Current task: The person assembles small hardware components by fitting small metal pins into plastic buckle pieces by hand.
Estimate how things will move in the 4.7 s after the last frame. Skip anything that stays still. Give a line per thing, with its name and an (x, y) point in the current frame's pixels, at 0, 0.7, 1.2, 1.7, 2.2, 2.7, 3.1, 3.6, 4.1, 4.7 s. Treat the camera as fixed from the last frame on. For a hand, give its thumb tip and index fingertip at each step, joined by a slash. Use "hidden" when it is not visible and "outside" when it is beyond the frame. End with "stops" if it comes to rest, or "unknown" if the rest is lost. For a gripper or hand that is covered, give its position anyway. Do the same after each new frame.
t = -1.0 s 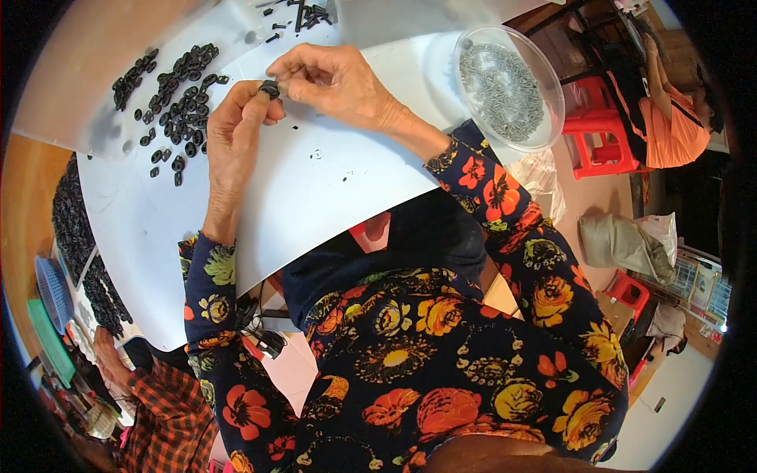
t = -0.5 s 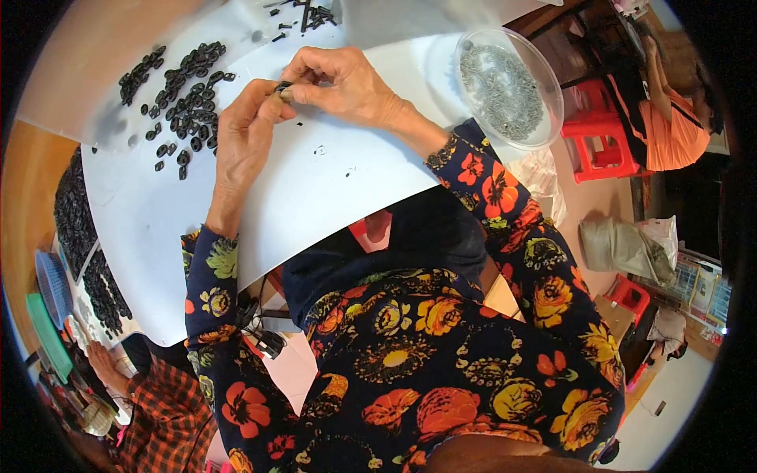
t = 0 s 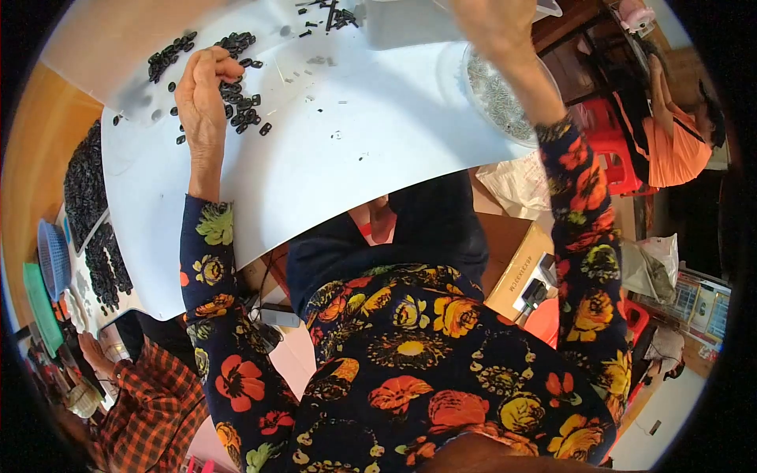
small black plastic buckle: hidden hidden hidden hidden hidden (293, 86) (297, 79) (303, 85) (308, 92) (296, 90)
small metal pin: hidden hidden (315, 71) (314, 73) (311, 73) (297, 81) (299, 75) hidden hidden hidden
left hand: (208, 57)/(230, 59) (240, 90)/(246, 81) (243, 112)/(247, 94) (244, 110)/(251, 88) (262, 111)/(262, 103) (285, 90)/(294, 89) (292, 87)/(300, 93) (295, 98)/(296, 74) (297, 104)/(304, 80) (297, 97)/(306, 98)
right hand: outside (318, 70)/(320, 64) (321, 70)/(323, 66) (318, 69)/(323, 67) (317, 71)/(319, 69) (306, 89)/(299, 80) (309, 73)/(304, 73) (313, 79)/(301, 67) (313, 83)/(308, 83) (308, 90)/(305, 87)

